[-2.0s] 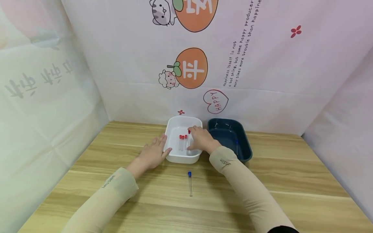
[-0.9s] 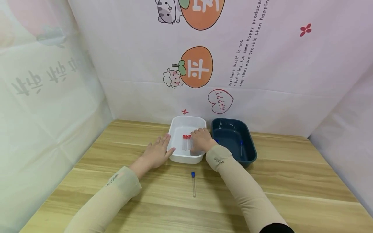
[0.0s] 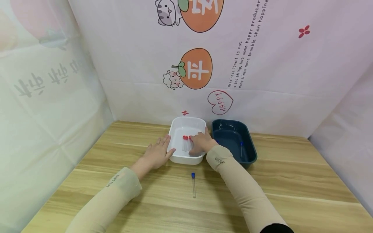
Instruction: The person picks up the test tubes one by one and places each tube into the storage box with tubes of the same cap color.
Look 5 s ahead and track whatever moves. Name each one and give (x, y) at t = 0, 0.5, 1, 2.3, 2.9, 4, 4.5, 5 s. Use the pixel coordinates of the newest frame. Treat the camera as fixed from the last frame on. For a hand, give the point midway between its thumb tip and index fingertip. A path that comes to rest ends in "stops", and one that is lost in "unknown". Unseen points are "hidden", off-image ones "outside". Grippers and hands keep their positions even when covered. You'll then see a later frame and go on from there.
right hand: (193, 146) (193, 143) (191, 139) (197, 150) (204, 164) (196, 185) (196, 184) (197, 182)

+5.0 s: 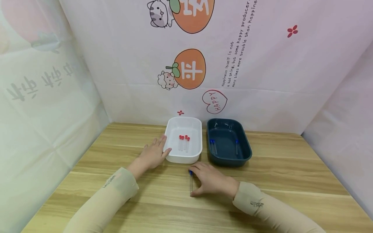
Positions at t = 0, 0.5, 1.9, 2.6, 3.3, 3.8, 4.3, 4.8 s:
clear test tube with blue cap: (191, 183) (192, 183) (200, 171) (208, 161) (218, 150) (219, 147) (223, 145) (225, 145)
right hand: (193, 181) (193, 182) (202, 170) (210, 160) (221, 149) (222, 146) (225, 144) (228, 144)

